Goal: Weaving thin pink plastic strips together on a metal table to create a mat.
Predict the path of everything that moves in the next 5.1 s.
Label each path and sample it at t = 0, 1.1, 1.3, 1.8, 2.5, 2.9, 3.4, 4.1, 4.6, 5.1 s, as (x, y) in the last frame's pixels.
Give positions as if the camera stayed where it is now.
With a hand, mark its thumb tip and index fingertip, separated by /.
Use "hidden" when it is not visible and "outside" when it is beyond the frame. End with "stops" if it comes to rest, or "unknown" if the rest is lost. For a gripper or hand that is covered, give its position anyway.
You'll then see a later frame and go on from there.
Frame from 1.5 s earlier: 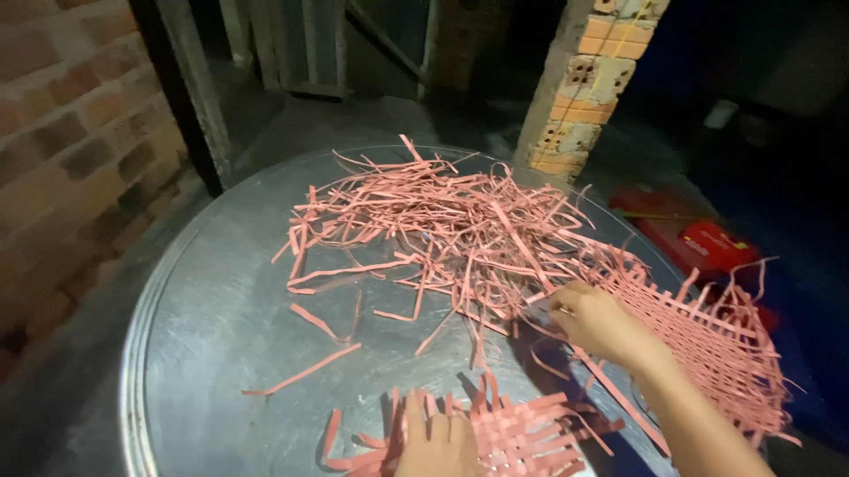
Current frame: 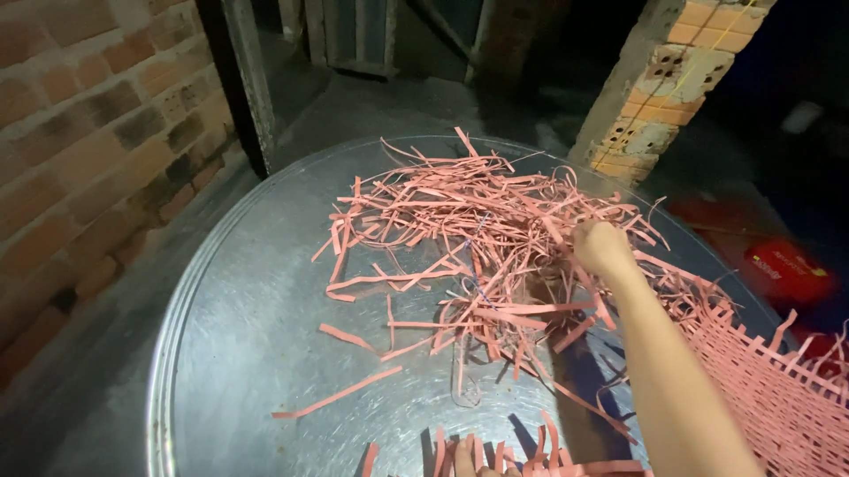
thin pink plastic strip: (573, 246) (624, 193) (686, 193) outside outside outside outside outside outside outside
right hand: (583, 234)/(583, 242) (650, 176)/(647, 182) (760, 164)/(763, 171) outside outside outside outside outside outside outside

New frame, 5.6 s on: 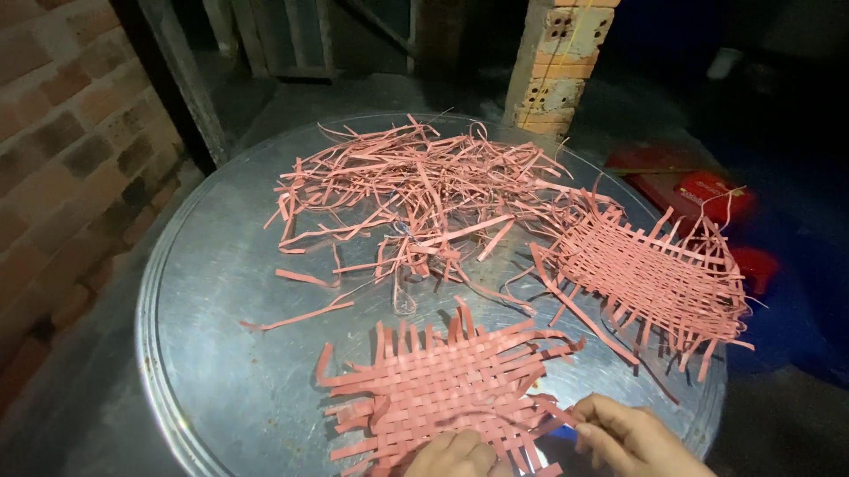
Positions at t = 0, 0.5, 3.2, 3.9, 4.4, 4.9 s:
thin pink plastic strip: (491, 415) (509, 423) hidden hidden hidden hidden
left hand: outside outside/(520, 469) (517, 462)/(505, 476) (517, 443)/(512, 452) (512, 455)/(509, 471) outside
right hand: (578, 429)/(570, 434) (566, 446)/(570, 462) (574, 466)/(567, 469) outside/(534, 471) outside/(531, 463) (545, 473)/(537, 463)

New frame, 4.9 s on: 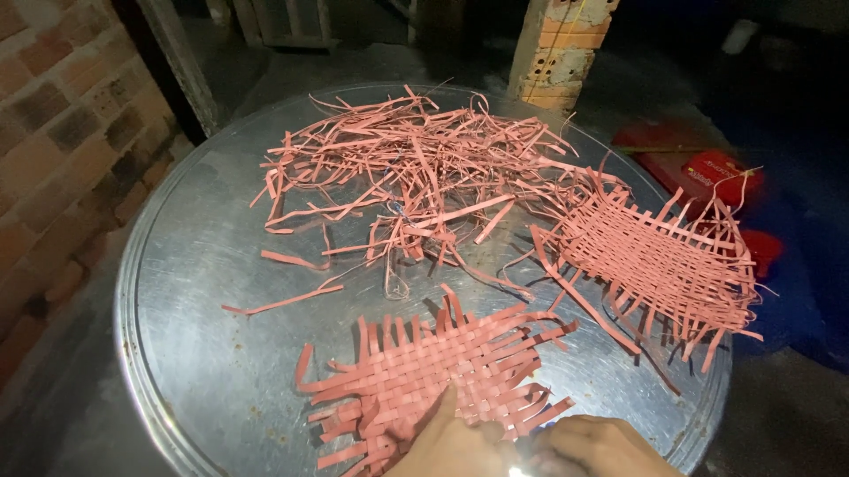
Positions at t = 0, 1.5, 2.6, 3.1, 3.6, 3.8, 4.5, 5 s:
partly woven pink mat: (427, 382) (422, 386) (422, 382) (419, 376) (425, 362) (421, 378) stops
left hand: outside/(503, 471) (492, 455)/(489, 464) (457, 462)/(473, 451) (469, 448)/(469, 440) (479, 423)/(456, 436) (449, 441)/(446, 452) outside/(486, 475) (462, 459)/(466, 450)
right hand: (537, 465)/(528, 454) (539, 458)/(532, 440) (500, 468)/(500, 470) (487, 461)/(480, 458) (487, 454)/(481, 442) (487, 456)/(476, 447) (501, 452)/(488, 440) (495, 474)/(480, 450)

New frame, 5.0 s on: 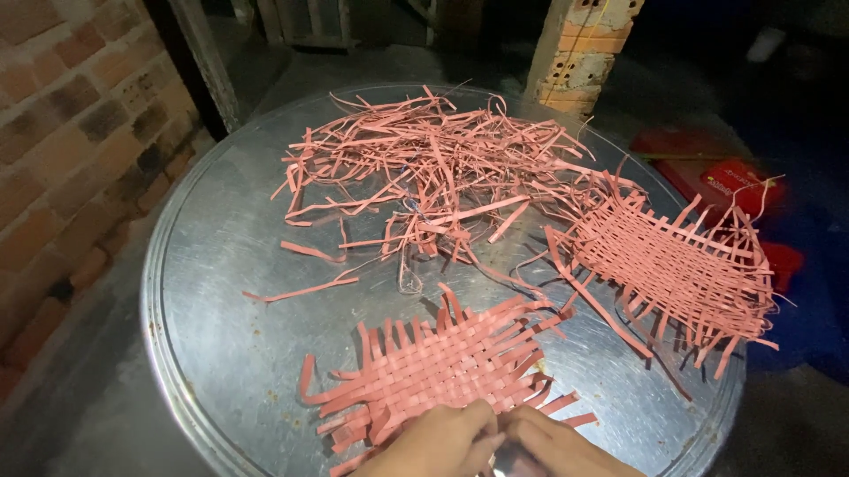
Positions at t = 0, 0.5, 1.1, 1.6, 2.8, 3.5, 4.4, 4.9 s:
thin pink plastic strip: hidden hidden hidden hidden hidden (427, 444) (441, 439) (456, 432)
left hand: (475, 455)/(478, 446) (510, 438)/(482, 448) (462, 475)/(450, 471) (450, 460)/(468, 444) (467, 389)/(473, 415) (519, 460)/(520, 464) outside/(469, 472) (468, 457)/(462, 468)
right hand: (506, 472)/(492, 447) (503, 457)/(494, 439) (498, 457)/(493, 459) (488, 454)/(500, 449) (472, 465)/(468, 444) (479, 461)/(460, 445) (498, 467)/(465, 435) (492, 464)/(462, 434)

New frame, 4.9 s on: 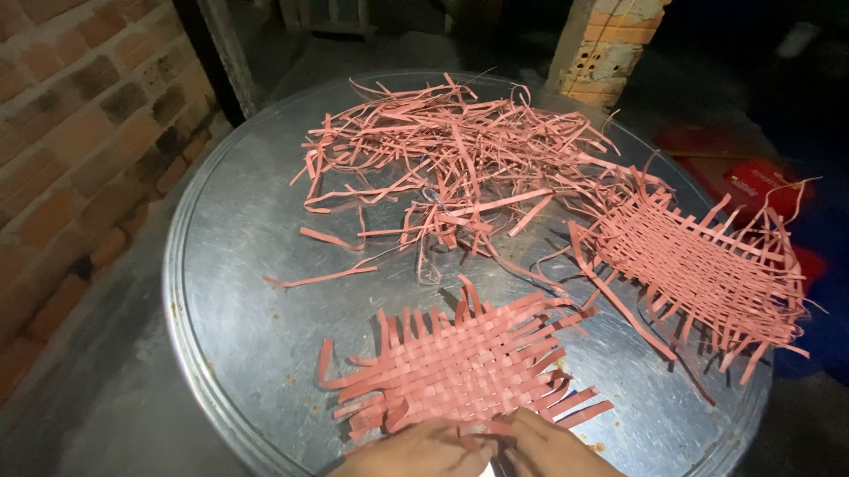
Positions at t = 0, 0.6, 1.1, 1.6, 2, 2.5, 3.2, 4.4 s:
left hand: (484, 452)/(477, 463) (499, 451)/(467, 452) (468, 467)/(455, 452) (461, 462)/(453, 447) (462, 469)/(454, 450) (462, 466)/(455, 447) (451, 467)/(455, 458) (431, 466)/(423, 456)
right hand: (506, 459)/(476, 428) (495, 472)/(491, 458) (492, 462)/(488, 444) (504, 460)/(487, 445) (509, 451)/(493, 435) (506, 437)/(488, 426) (478, 461)/(476, 453) (462, 472)/(460, 457)

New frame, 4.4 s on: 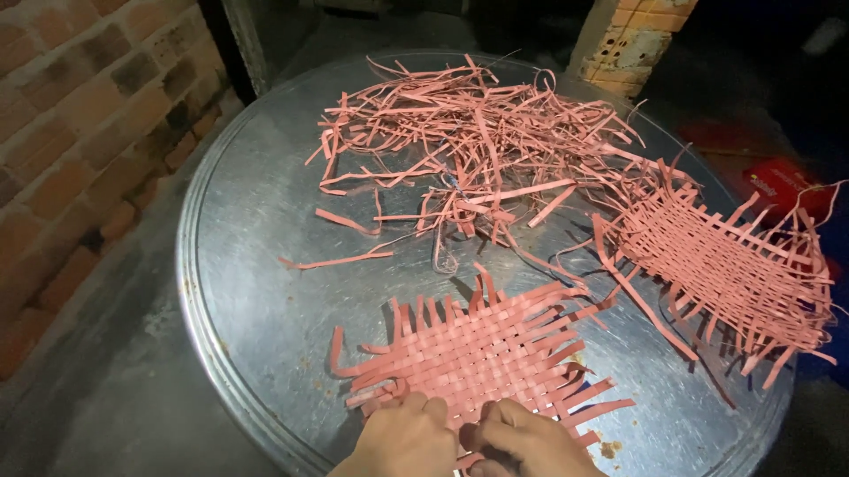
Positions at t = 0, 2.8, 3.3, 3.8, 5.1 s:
thin pink plastic strip: hidden (431, 427) (434, 420) (451, 455) hidden
right hand: (475, 463)/(474, 448) (474, 445)/(474, 433) (483, 457)/(478, 431) (474, 453)/(477, 451) (494, 460)/(478, 432)

